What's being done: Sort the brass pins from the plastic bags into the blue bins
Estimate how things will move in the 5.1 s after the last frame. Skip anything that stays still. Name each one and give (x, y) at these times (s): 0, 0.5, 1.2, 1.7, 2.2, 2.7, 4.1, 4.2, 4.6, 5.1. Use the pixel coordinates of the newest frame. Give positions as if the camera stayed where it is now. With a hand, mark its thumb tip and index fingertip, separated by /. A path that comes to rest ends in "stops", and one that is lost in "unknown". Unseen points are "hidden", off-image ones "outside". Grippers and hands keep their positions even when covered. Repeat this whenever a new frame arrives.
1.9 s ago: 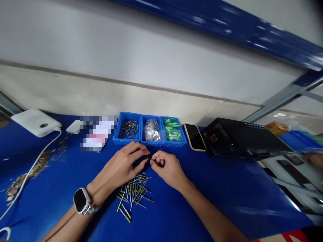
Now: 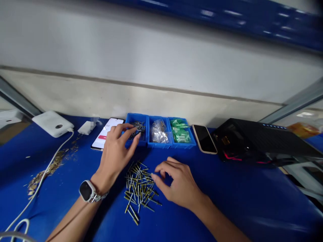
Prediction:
brass pin with silver stem: (147, 174) (151, 172) (160, 165) (149, 135) hidden hidden hidden hidden hidden hidden
brass pin with silver stem: hidden hidden (162, 173) (162, 173) (160, 162) (161, 165) hidden hidden hidden hidden
brass pin with silver stem: hidden hidden hidden hidden hidden hidden (160, 169) (159, 164) (158, 162) (165, 158)
left hand: (140, 136)/(140, 130) (152, 160)/(154, 160) (158, 169)/(159, 168) (143, 145)/(147, 138) (153, 160)/(161, 153) (157, 165)/(159, 164) (152, 156)/(157, 150) (154, 160)/(160, 154) (156, 165)/(160, 159) (159, 169)/(163, 156)
right hand: (155, 174)/(158, 178) (159, 170)/(160, 173) (164, 162)/(169, 172) (165, 160)/(166, 167) (161, 166)/(162, 167) (162, 165)/(164, 169) (165, 172)/(165, 174) (162, 169)/(163, 172) (160, 164)/(161, 170) (168, 151)/(169, 159)

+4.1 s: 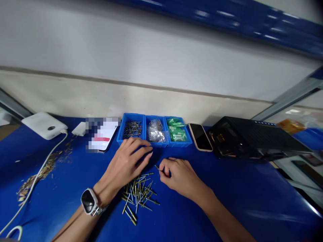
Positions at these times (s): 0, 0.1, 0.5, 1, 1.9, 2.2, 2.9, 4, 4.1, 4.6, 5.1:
brass pin with silver stem: (157, 168) (156, 164) (155, 162) (162, 157) hidden hidden hidden hidden hidden hidden hidden
brass pin with silver stem: hidden hidden hidden hidden (150, 172) (157, 154) (159, 160) (141, 133) hidden hidden hidden
brass pin with silver stem: hidden hidden hidden hidden hidden hidden hidden (147, 161) (147, 161) (154, 167) (157, 160)
left hand: (149, 155)/(154, 149) (151, 160)/(157, 154) (153, 164)/(157, 159) (156, 168)/(160, 156) (145, 148)/(148, 141) (153, 164)/(160, 156) (156, 163)/(161, 160) (137, 144)/(142, 135) (136, 139)/(138, 127) (149, 156)/(153, 153) (152, 164)/(160, 154)
right hand: (163, 171)/(162, 174) (160, 169)/(160, 172) (157, 164)/(158, 170) (165, 151)/(166, 158) (156, 173)/(157, 178) (157, 159)/(157, 164) (159, 164)/(159, 171) (164, 154)/(163, 165) (159, 161)/(156, 162) (160, 170)/(162, 174) (155, 165)/(158, 169)

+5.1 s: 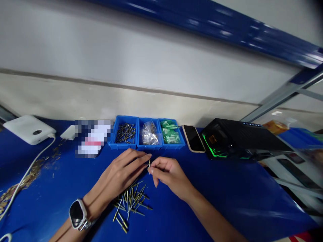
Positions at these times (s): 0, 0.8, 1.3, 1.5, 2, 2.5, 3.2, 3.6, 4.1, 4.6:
brass pin with silver stem: hidden hidden hidden (141, 189) (145, 170) (145, 159) (147, 161) (153, 159) (151, 166) hidden
left hand: (144, 168)/(152, 157) (151, 175)/(154, 163) (129, 141)/(131, 129) (132, 146)/(135, 140) (142, 161)/(146, 158) (142, 163)/(146, 160) (144, 165)/(149, 161) (147, 171)/(152, 153) (148, 170)/(152, 168) (130, 136)/(128, 124)
right hand: (147, 168)/(151, 173) (158, 157)/(162, 165) (144, 182)/(148, 182) (145, 191)/(146, 190) (147, 173)/(148, 175) (150, 173)/(145, 162) (150, 163)/(149, 159) (150, 163)/(153, 167) (155, 160)/(157, 171) (165, 186)/(161, 183)

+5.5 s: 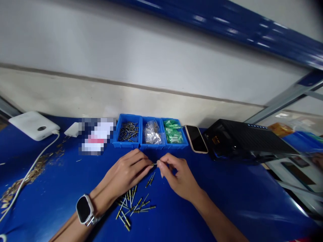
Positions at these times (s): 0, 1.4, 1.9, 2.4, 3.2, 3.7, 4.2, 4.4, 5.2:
brass pin with silver stem: hidden (153, 166) (154, 166) (155, 157) hidden hidden hidden hidden hidden
brass pin with silver stem: hidden hidden (147, 175) (147, 175) (154, 170) (153, 169) (156, 168) (157, 163) hidden
left hand: (151, 168)/(154, 165) (150, 169)/(156, 163) (152, 172)/(153, 169) (144, 163)/(151, 157) (145, 162)/(152, 156) (151, 171)/(156, 168) (155, 173)/(156, 172) (156, 175)/(159, 166) (141, 153)/(145, 151)
right hand: (158, 162)/(161, 169) (152, 169)/(155, 174) (159, 162)/(162, 173) (160, 162)/(159, 178) (155, 173)/(153, 175) (153, 170)/(155, 177) (158, 162)/(165, 174) (160, 159)/(166, 169) (154, 182)/(152, 185)

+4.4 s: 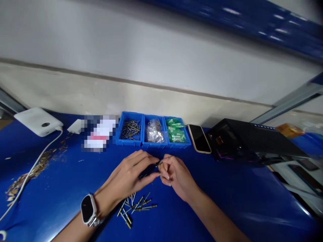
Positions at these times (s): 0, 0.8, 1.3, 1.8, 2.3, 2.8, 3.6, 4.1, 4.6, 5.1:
brass pin with silver stem: hidden (145, 181) (149, 176) (152, 163) (157, 166) (159, 164) hidden hidden hidden hidden
brass pin with silver stem: hidden hidden hidden hidden hidden hidden (149, 174) (157, 161) (154, 163) (155, 163)
left hand: (158, 174)/(161, 165) (144, 151)/(147, 149) (147, 157)/(151, 155) (148, 164)/(157, 156) (156, 173)/(158, 167) (151, 168)/(160, 163) (145, 158)/(153, 152) (155, 166)/(160, 149) (154, 159)/(155, 155) (153, 166)/(159, 162)
right hand: (163, 158)/(169, 168) (155, 181)/(154, 184) (156, 177)/(155, 181) (153, 166)/(153, 168) (162, 160)/(165, 169) (162, 157)/(165, 167) (156, 177)/(156, 180) (158, 165)/(159, 169) (154, 167)/(154, 177) (156, 166)/(157, 178)

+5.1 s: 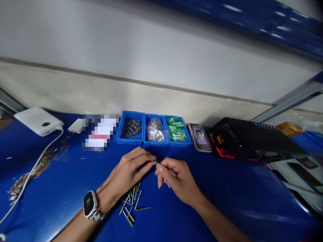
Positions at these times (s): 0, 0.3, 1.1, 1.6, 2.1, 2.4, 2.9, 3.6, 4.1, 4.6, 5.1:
brass pin with silver stem: (143, 208) (143, 208) (148, 178) (155, 163) (160, 164) (158, 158) hidden hidden hidden hidden hidden
brass pin with silver stem: hidden hidden hidden hidden hidden hidden (144, 168) (159, 157) (160, 159) (160, 162) hidden
left hand: (154, 165)/(160, 161) (139, 139)/(139, 134) (146, 155)/(152, 148) (153, 166)/(157, 160) (156, 170)/(162, 158) (153, 164)/(160, 159) (141, 140)/(148, 135) (152, 156)/(159, 148) (156, 165)/(161, 161) (157, 166)/(164, 154) (151, 155)/(160, 148)
right hand: (157, 165)/(158, 177) (150, 195)/(153, 192) (153, 182)/(154, 185) (157, 165)/(158, 172) (162, 156)/(164, 163) (164, 151)/(163, 164) (153, 171)/(148, 168) (161, 153)/(160, 157) (162, 153)/(164, 162) (164, 155)/(168, 170) (162, 153)/(163, 167)

